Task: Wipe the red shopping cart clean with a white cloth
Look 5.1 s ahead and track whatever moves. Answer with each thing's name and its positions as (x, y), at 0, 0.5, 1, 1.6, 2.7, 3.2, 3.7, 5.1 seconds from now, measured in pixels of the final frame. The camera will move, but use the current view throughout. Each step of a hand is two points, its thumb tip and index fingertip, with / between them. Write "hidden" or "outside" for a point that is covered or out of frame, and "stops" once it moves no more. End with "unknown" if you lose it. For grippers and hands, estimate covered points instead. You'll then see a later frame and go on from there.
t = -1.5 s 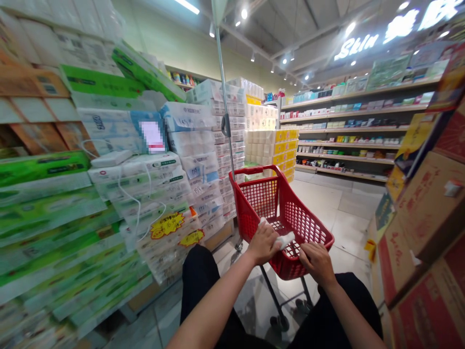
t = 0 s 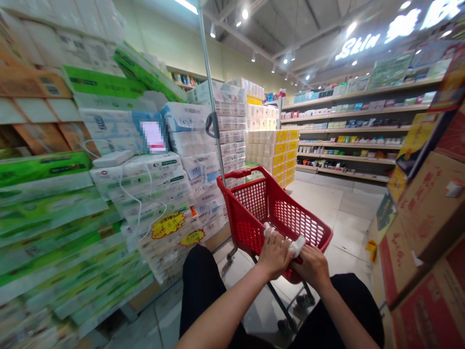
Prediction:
white cloth: (286, 243) (256, 215) (269, 231) (267, 226) (258, 232) (264, 238) (268, 233) (282, 250)
left hand: (293, 253)/(290, 244) (259, 225)/(260, 219) (274, 238)/(274, 233) (268, 234)/(269, 232) (265, 246)/(263, 235) (263, 257)/(269, 238) (273, 267)/(277, 244) (256, 241)/(254, 247)
right hand: (292, 256)/(296, 256) (288, 259)/(296, 263) (286, 256)/(291, 260) (289, 258)/(293, 248) (278, 248)/(282, 244) (284, 256)/(278, 240) (271, 240)/(267, 229) (268, 252)/(272, 254)

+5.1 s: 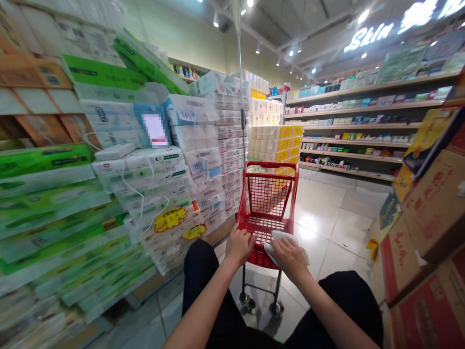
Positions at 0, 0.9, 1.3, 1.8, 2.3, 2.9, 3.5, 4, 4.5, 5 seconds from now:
red shopping cart: (267, 213) (272, 212) (280, 216) (286, 217) (287, 216) (285, 215) (283, 213) (283, 213) (286, 216) (285, 217)
white cloth: (285, 246) (280, 228) (268, 241) (303, 219) (274, 233) (287, 228) (294, 224) (277, 237) (290, 236) (285, 246)
left hand: (259, 237)/(256, 242) (252, 227)/(249, 237) (251, 229)/(250, 239) (264, 243)/(255, 242) (261, 241)/(254, 241) (262, 241)/(256, 240) (266, 251)/(262, 240) (262, 251)/(260, 237) (261, 261)/(261, 238) (259, 262)/(253, 238)
right hand: (270, 249)/(275, 250) (274, 226)/(275, 228) (263, 238)/(263, 236) (298, 222)/(294, 215) (268, 236)/(263, 228) (275, 233)/(270, 224) (288, 226)/(285, 218) (265, 242)/(266, 235) (289, 239)/(281, 231) (279, 253)/(279, 247)

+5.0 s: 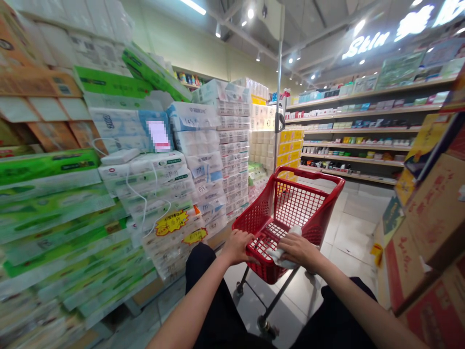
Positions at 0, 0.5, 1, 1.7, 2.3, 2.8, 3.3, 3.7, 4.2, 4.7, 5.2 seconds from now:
white cloth: (286, 250) (282, 257) (296, 258) (268, 249) (292, 260) (267, 243) (268, 244) (266, 239) (269, 242) (271, 241) (267, 240)
left hand: (261, 266)/(254, 242) (268, 258)/(264, 239) (265, 250)/(267, 240) (259, 248)/(265, 234) (300, 261)/(301, 250) (271, 243)/(269, 247) (272, 235)/(275, 232) (275, 245)/(273, 242) (271, 240)/(269, 239) (263, 230)/(269, 228) (275, 251)/(276, 250)
right hand: (279, 258)/(280, 251) (269, 255)/(272, 254) (296, 256)/(292, 247) (268, 245)/(271, 243) (298, 241)/(288, 235) (296, 246)/(290, 242) (286, 257)/(278, 244) (285, 241)/(283, 242) (287, 241)/(286, 242) (290, 242)/(291, 244) (290, 245)/(293, 250)

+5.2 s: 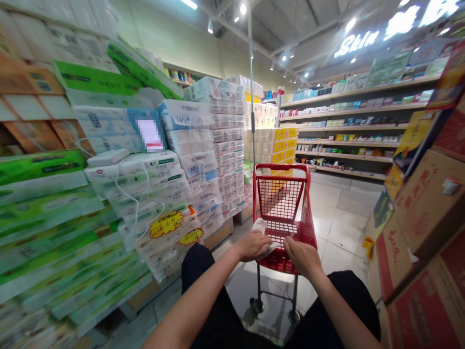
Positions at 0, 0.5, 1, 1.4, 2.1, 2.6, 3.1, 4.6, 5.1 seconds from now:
red shopping cart: (283, 216) (282, 215) (280, 215) (282, 216) (277, 218) (274, 219) (276, 221) (272, 220) (272, 221)
white cloth: (262, 238) (257, 235) (270, 243) (263, 240) (278, 255) (267, 241) (272, 241) (289, 251) (266, 233)
left hand: (270, 249)/(271, 248) (266, 243)/(264, 241) (277, 255)/(281, 247) (265, 248)/(267, 245) (288, 265)/(286, 258) (270, 246)/(273, 241) (278, 243)/(278, 241) (298, 260)/(297, 250) (270, 236)/(273, 231)
right hand: (285, 243)/(288, 247) (283, 243)/(283, 246) (287, 244)/(287, 247) (289, 245)/(289, 247) (291, 249)/(290, 253) (294, 253)/(292, 255) (301, 251)/(298, 250) (306, 248)/(299, 249) (307, 249)/(300, 250)

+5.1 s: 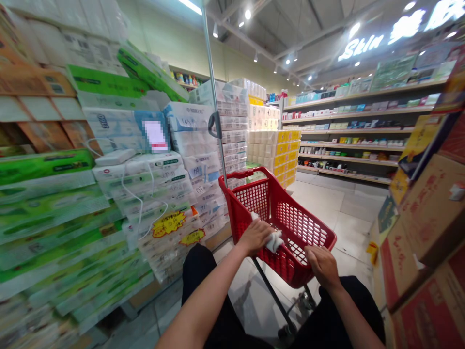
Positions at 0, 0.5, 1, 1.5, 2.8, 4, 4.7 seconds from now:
white cloth: (269, 236) (270, 238) (276, 246) (256, 230) (266, 247) (267, 247) (256, 248)
left hand: (272, 239)/(275, 233) (278, 244)/(279, 240) (280, 249)/(281, 245) (261, 231)/(263, 234) (279, 255)/(278, 249) (279, 256)/(276, 253) (264, 253)/(262, 250)
right hand: (309, 252)/(303, 253) (307, 255)/(300, 254) (295, 250)/(291, 253) (285, 256)/(289, 251) (284, 254)/(285, 255) (283, 256)/(283, 257) (278, 262)/(280, 245)

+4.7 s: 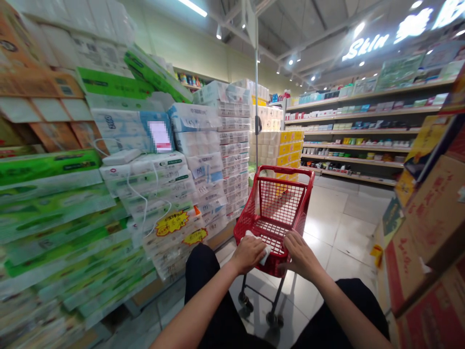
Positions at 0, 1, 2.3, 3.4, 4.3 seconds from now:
red shopping cart: (275, 219) (278, 220) (281, 222) (281, 225) (288, 222)
white cloth: (259, 248) (250, 250) (241, 243) (266, 233) (258, 249)
left hand: (266, 253)/(265, 251) (259, 253)/(254, 254) (247, 240)/(242, 243) (268, 234)/(265, 232) (267, 265)/(268, 250)
right hand: (280, 262)/(282, 246) (272, 256)/(270, 235) (294, 232)/(292, 221) (287, 235)/(284, 225) (256, 253)/(254, 230)

